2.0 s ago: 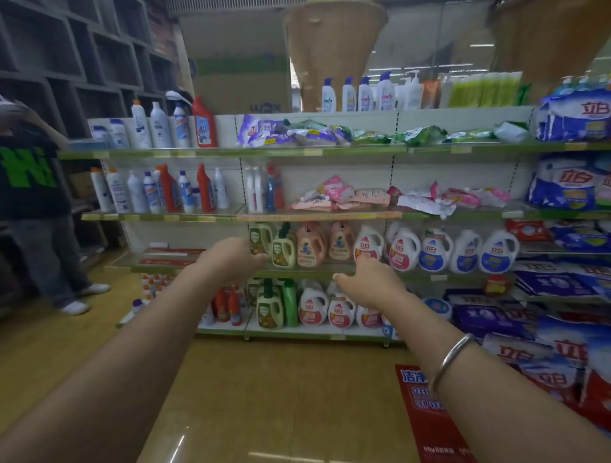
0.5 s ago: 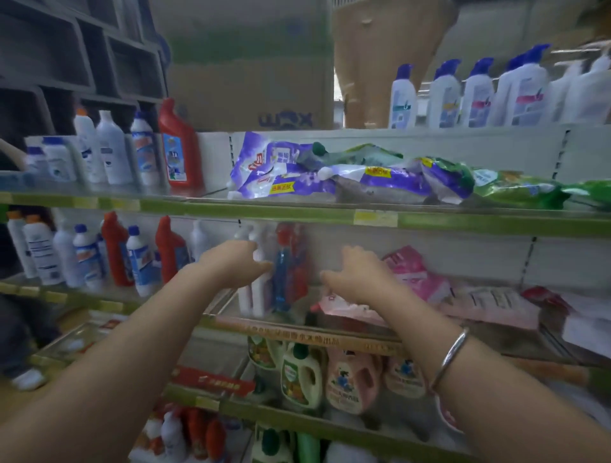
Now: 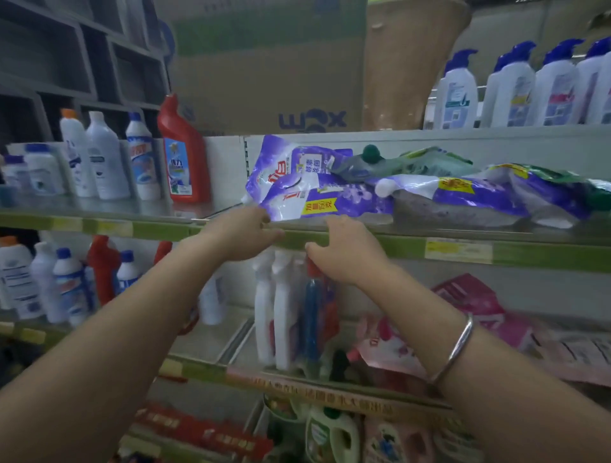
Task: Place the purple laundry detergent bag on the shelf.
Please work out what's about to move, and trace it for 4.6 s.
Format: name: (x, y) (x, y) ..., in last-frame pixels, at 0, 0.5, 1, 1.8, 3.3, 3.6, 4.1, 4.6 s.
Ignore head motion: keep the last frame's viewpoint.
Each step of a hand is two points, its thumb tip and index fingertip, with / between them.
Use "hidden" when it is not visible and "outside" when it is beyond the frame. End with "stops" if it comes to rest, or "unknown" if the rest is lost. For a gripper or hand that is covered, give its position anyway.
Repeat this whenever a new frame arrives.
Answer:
purple laundry detergent bag: (325, 200) (325, 202) (316, 205) (318, 201) (264, 146) (259, 147) (226, 146) (195, 146)
purple laundry detergent bag: (298, 162) (298, 162) (298, 162) (298, 162) (298, 162) (298, 162) (298, 162) (302, 175)
left hand: (281, 229)/(267, 227) (251, 185)/(240, 193) (277, 192)/(268, 197) (281, 194)/(274, 189) (244, 127)/(234, 123) (235, 122)/(230, 121) (201, 119)/(198, 121) (178, 117)/(161, 116)
right hand: (308, 239)/(322, 225) (273, 179)/(285, 173) (305, 170)/(308, 174) (321, 175)/(323, 168) (291, 110)/(292, 121) (289, 110)/(287, 114) (269, 122)/(267, 125) (298, 143)/(310, 131)

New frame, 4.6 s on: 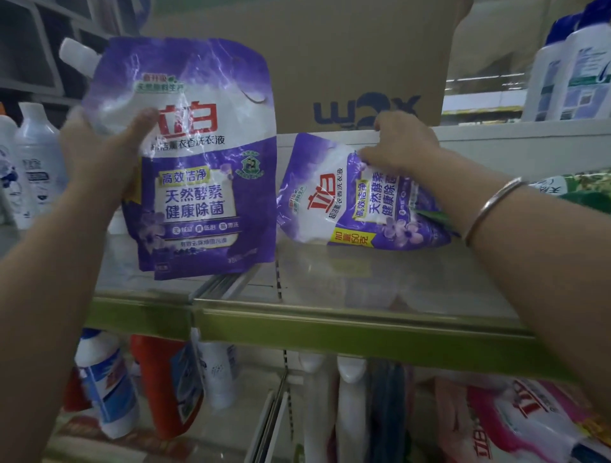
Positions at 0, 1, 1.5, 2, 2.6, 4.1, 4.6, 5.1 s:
purple laundry detergent bag: (191, 158) (186, 159) (186, 159) (186, 159) (186, 159) (306, 157) (311, 154) (304, 149)
purple laundry detergent bag: (358, 196) (350, 147) (342, 157) (335, 148) (330, 147) (393, 103) stops
left hand: (158, 106)/(129, 107) (322, 147)/(321, 166) (271, 142)/(282, 144) (300, 151)/(272, 138) (333, 235)/(320, 186) (314, 238)/(267, 173) (322, 237)/(273, 181) (386, 228)/(353, 205)
right hand: (362, 148)/(376, 128) (382, 134)/(379, 147) unknown

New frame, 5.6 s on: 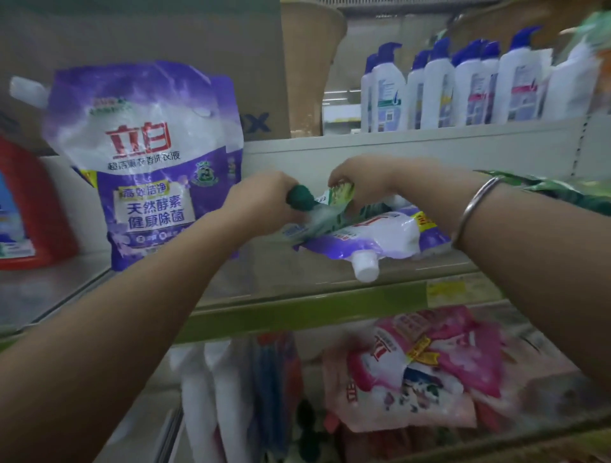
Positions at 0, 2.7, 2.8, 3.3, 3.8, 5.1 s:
purple laundry detergent bag: (377, 237) (297, 158) (289, 163) (274, 161) (256, 158) (142, 167)
pale green laundry detergent bag: (339, 208) (358, 151) stops
left hand: (310, 216)/(296, 206) (342, 181)/(322, 168) (320, 174)/(298, 161) (249, 188)/(268, 171) (244, 129)/(224, 139) (197, 275)/(93, 176)

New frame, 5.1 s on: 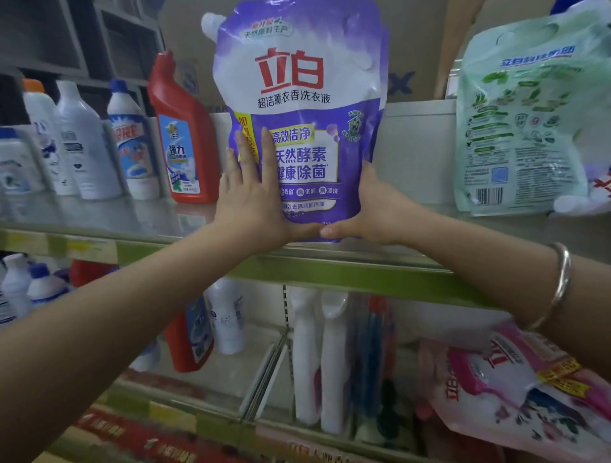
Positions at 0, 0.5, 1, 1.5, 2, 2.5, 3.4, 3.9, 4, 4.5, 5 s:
purple laundry detergent bag: (592, 194) (592, 194) (592, 194) outside outside outside (523, 133) (499, 124) (497, 123) (491, 128) (485, 122)
pale green laundry detergent bag: (523, 119) (523, 119) (523, 119) (523, 119) (523, 119) (523, 119) (523, 119) (558, 121) (561, 120) outside outside
left hand: (333, 228)/(263, 124) (330, 224)/(266, 122) (448, 208)/(396, 148) outside/(589, 190) outside unknown
right hand: (317, 233)/(346, 167) (331, 226)/(333, 140) (610, 176)/(600, 143) outside outside unknown

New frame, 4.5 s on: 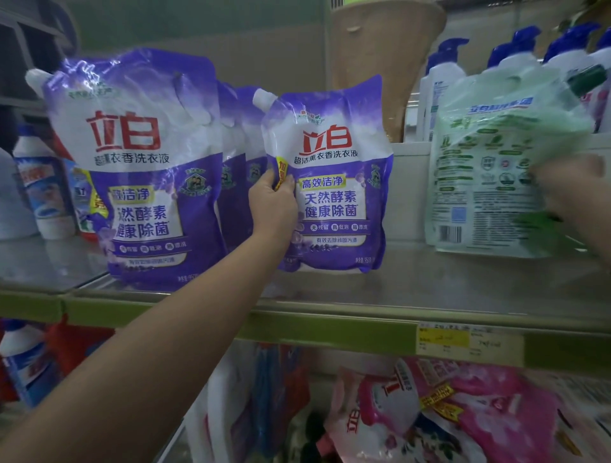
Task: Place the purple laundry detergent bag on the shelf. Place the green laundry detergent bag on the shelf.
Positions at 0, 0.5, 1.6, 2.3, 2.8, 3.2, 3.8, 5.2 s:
purple laundry detergent bag: (138, 170) (138, 170) (138, 170) (155, 172) (313, 166) (318, 164) (315, 163) (490, 146)
purple laundry detergent bag: (328, 178) (339, 172) (335, 167) (391, 168) stops
dark green laundry detergent bag: (554, 232) (554, 232) (554, 232) (554, 232) (554, 232) (554, 232) (554, 232) outside
left hand: (290, 172)/(299, 170) (298, 166)/(307, 169) (346, 230)/(317, 207) (165, 265)/(156, 241) (318, 249)/(287, 219) (323, 235)/(280, 208) (325, 247)/(313, 159) outside
right hand: (538, 156)/(542, 159) (353, 167)/(352, 177) (351, 119)/(360, 108) (177, 253)/(198, 227) (331, 241)/(331, 227) (336, 232)/(336, 213) (323, 263)/(316, 189) outside

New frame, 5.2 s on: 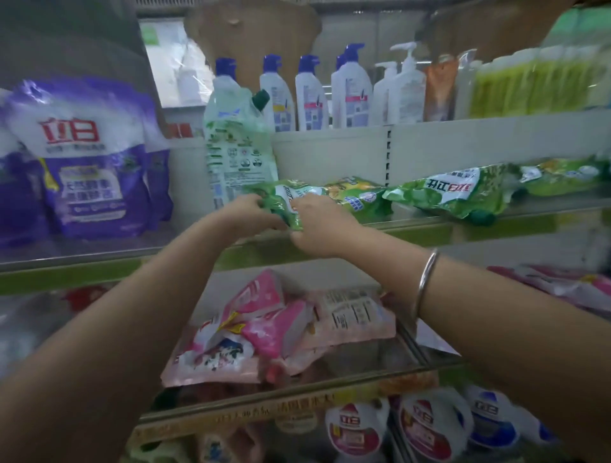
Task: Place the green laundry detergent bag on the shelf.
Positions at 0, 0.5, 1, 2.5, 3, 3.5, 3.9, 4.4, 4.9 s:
dark green laundry detergent bag: (329, 200) (336, 191) (323, 153) (313, 142) (311, 142) (311, 143) (315, 146) (313, 143) (309, 141)
left hand: (286, 225)/(281, 221) (281, 177)/(278, 145) (308, 87)/(327, 68) (304, 145)/(303, 136) (322, 183)/(290, 165) (332, 194)/(283, 167) (322, 192)/(281, 165) (328, 193)/(283, 168) (308, 194)/(293, 182)
right hand: (291, 227)/(294, 206) (306, 193)/(309, 191) (325, 165)/(332, 154) (289, 194)/(318, 149) (353, 122)/(371, 121) (296, 103)/(309, 83) (307, 75)/(311, 88) (313, 157)/(355, 146) (306, 168)/(329, 149)

